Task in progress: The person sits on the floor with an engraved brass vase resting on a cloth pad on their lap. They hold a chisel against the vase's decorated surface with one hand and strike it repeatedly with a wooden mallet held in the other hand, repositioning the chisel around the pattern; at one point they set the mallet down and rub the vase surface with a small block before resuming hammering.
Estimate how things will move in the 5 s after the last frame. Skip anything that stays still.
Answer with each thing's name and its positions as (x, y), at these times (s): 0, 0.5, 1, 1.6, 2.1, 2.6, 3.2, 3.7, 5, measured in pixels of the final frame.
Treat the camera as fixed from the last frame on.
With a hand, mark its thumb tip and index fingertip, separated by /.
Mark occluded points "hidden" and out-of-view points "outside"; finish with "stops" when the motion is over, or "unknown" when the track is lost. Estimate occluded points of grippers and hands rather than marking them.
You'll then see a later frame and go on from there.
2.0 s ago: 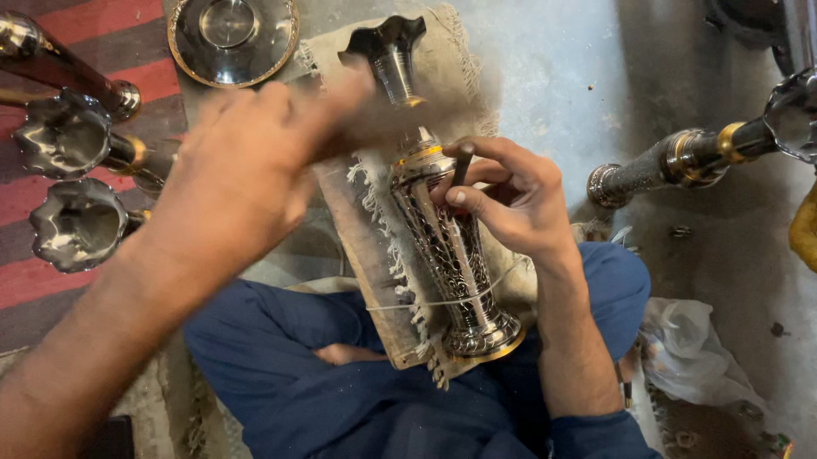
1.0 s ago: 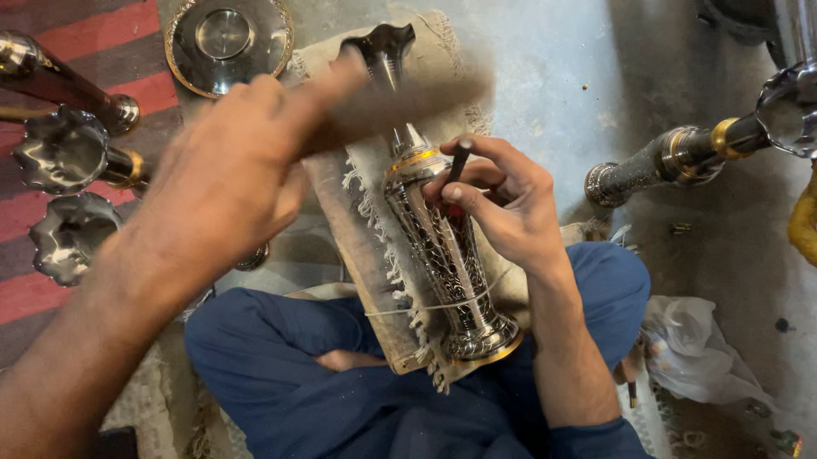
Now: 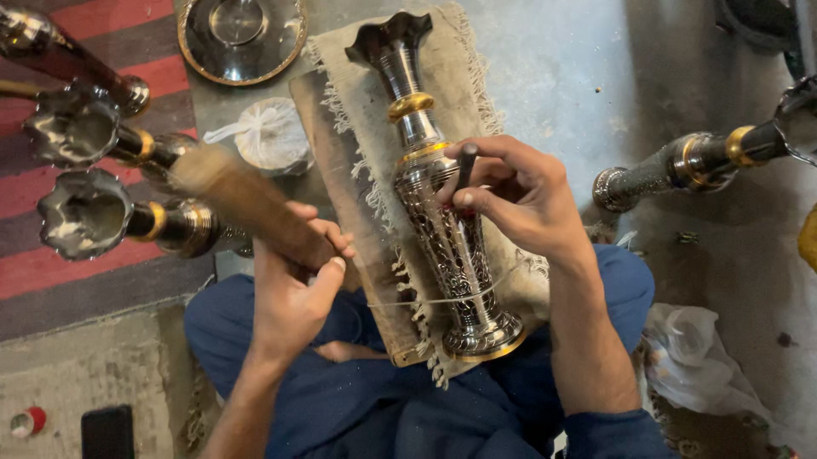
wooden mallet stick: (266, 214) (325, 184) (335, 173) (334, 167) (326, 156) (324, 129) (326, 154) (326, 123) (302, 322)
dark metal chisel: (463, 173) (460, 173) (457, 178) (453, 181) (453, 180) (455, 177) (460, 167) (448, 170) (339, 392)
left hand: (336, 259)/(309, 213) (309, 235)/(311, 147) (304, 203)/(347, 120) (306, 195)/(347, 115) (297, 185)/(340, 105) (315, 187)/(312, 76) (299, 191)/(330, 94) (298, 169)/(310, 61) (343, 406)/(348, 375)
right hand: (460, 195)/(455, 151) (457, 196)/(453, 150) (452, 198)/(450, 150) (452, 204)/(445, 156) (452, 204)/(445, 160) (457, 202)/(445, 159) (455, 189)/(450, 145) (452, 197)/(448, 145) (347, 389)/(350, 371)

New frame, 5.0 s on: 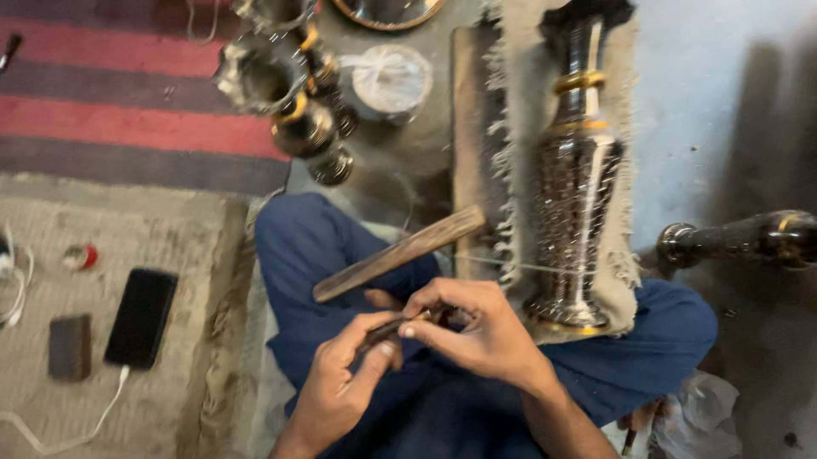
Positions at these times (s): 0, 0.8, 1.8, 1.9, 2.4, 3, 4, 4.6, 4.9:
engraved brass vase with gold bands: (577, 181) (577, 181) (576, 193) (610, 195) (622, 206) (643, 197) stops
dark metal chisel: (393, 329) (496, 399) hidden hidden hidden hidden (531, 277) (517, 221) (510, 197)
small dark sharpening block: (70, 348) (70, 348) (497, 114) (518, 122) (554, 139) stops
left hand: (391, 344)/(400, 319) (102, 334)/(1, 317) (470, 159)/(478, 63) (489, 167)/(500, 70) (526, 180)/(546, 100) (531, 186)/(530, 128) (513, 280)/(540, 275) (482, 193)/(510, 164) (474, 184)/(510, 153)
right hand: (407, 327)/(414, 312) (470, 422)/(492, 403) (555, 102)/(584, 121) (612, 107)/(631, 132) (641, 129)/(649, 160) (730, 136)/(705, 165) (549, 275)/(558, 262) (615, 293)/(621, 281) (811, 344)/(814, 332)

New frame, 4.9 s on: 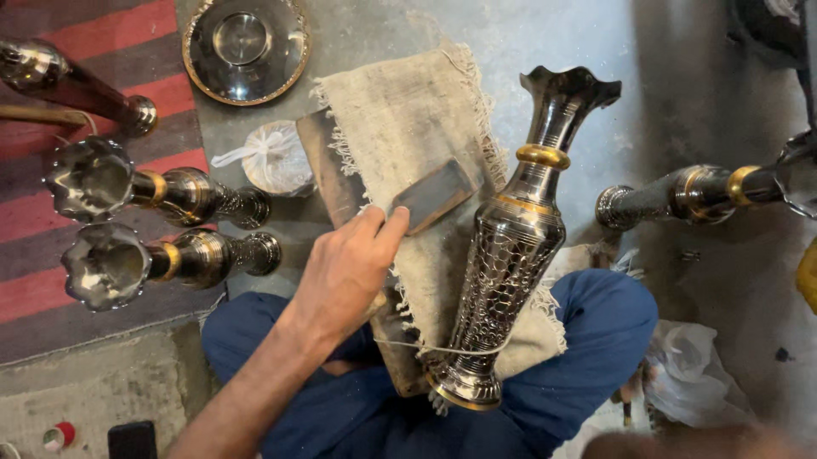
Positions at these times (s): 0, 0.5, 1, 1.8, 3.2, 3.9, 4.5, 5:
dark metal chisel: (413, 256) (397, 218) (404, 211) (385, 223) (388, 223) hidden hidden hidden
left hand: (378, 253)/(399, 213) (392, 244)/(408, 212) (397, 236)/(418, 205) (395, 234)/(419, 204) (388, 248)/(413, 206) (391, 235)/(415, 205) (394, 223)/(420, 199) (402, 220)/(421, 201)
right hand: (668, 396)/(662, 391) (500, 188)/(501, 158) (483, 201)/(478, 158) (483, 200)/(479, 169) (482, 205)/(478, 165) (494, 193)/(484, 165) stops

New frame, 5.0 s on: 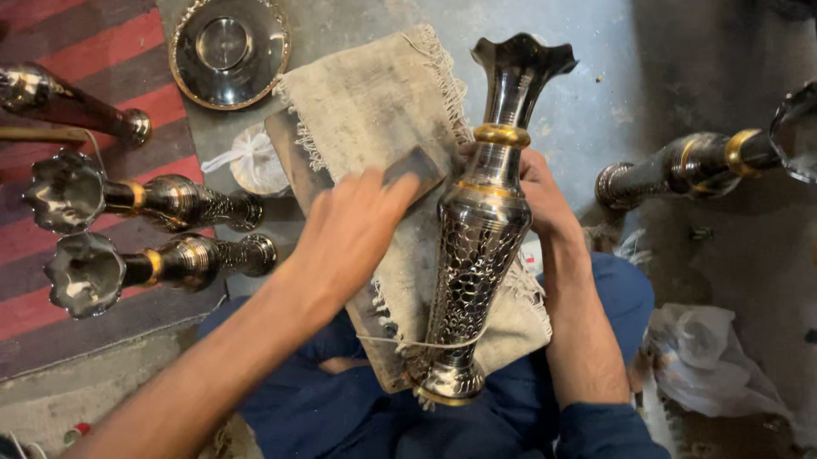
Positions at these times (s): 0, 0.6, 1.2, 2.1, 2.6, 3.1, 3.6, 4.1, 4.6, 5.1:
dark metal chisel: hidden hidden hidden hidden hidden hidden hidden (351, 324) (423, 394) (423, 392)
left hand: (379, 213)/(398, 192) (373, 221)/(396, 191) (376, 216)/(400, 183) (376, 218)/(400, 186) (383, 211)/(405, 186) (377, 226)/(400, 187) (354, 278)/(368, 240) (351, 324)/(358, 306) (407, 387)/(425, 378) (413, 400)/(418, 365)
right hand: (477, 179)/(466, 152) (480, 182)/(464, 143) (474, 189)/(460, 152) (472, 180)/(459, 147) (475, 184)/(462, 149) (471, 186)/(460, 150) (534, 178)/(525, 168) (558, 298)/(548, 285) (440, 390)/(438, 359) (441, 398)/(442, 385)

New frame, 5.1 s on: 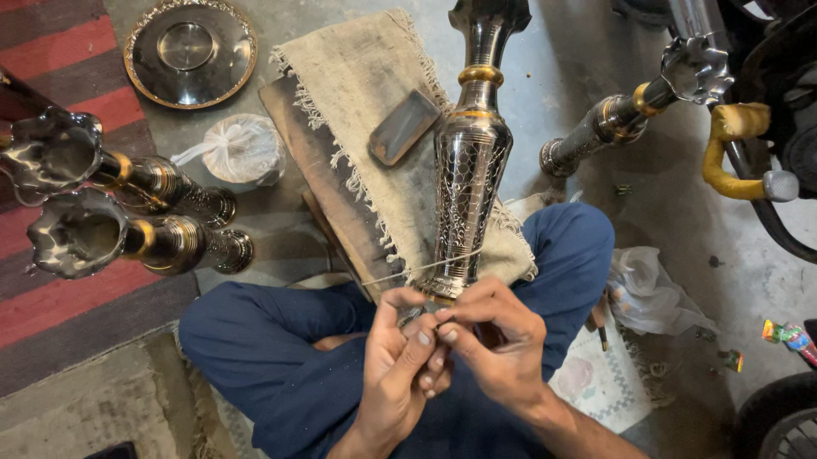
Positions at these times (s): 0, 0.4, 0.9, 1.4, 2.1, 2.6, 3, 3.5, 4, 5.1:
wooden mallet stick: hidden hidden hidden hidden (293, 242) (394, 163) (451, 129) (428, 126) (377, 98) (429, 104)
dark metal chisel: (431, 326) (391, 365) (486, 331) (538, 183) (509, 182) (507, 191) (508, 191) (506, 191) (499, 192) (495, 191)
left hand: (424, 333)/(422, 306) (409, 368)/(391, 293) (346, 308)/(318, 252) (356, 225)/(314, 202) (328, 281)/(306, 254) (360, 201)/(405, 123) (415, 146)/(496, 74) (415, 135)/(473, 89) (408, 119)/(471, 73) (410, 125)/(462, 69)
right hand: (448, 329)/(449, 314) (430, 385)/(420, 333) (470, 338)/(459, 311) (530, 194)/(538, 170) (492, 193)/(511, 161) (487, 201)/(522, 170) (483, 200)/(515, 175) (482, 200)/(515, 173) (481, 200)/(508, 172) (478, 199)/(499, 171)

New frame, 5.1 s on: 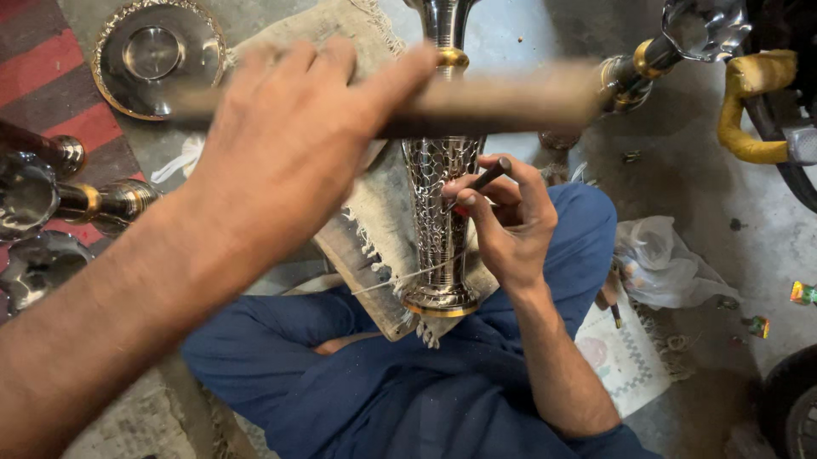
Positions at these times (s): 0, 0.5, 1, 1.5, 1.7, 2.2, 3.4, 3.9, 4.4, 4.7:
engraved brass vase with gold bands: (442, 158) (442, 158) (442, 158) (442, 158) (442, 158) (442, 158) (427, 154) (396, 170) stops
wooden mallet stick: (383, 107) (329, 100) (402, 88) (276, 107) (353, 212) (358, 329) (345, 341) stops
dark metal chisel: (483, 181) (480, 179) (484, 176) (503, 165) (539, 163) (577, 105) hidden hidden (502, 68) (452, 121)
left hand: (372, 129)/(421, 60) (352, 107)/(405, 61) (361, 120)/(426, 22) (354, 126)/(406, 52) (321, 269)/(332, 195) (356, 341)/(348, 308) unknown
right hand: (466, 192)/(486, 159) (465, 187)/(484, 155) (467, 186)/(489, 154) (493, 175)/(510, 156) (515, 177)/(527, 157) (552, 105)/(562, 106) (407, 34)/(423, 59) (364, 59)/(382, 85) (494, 87)/(489, 78) (453, 147)/(444, 120)

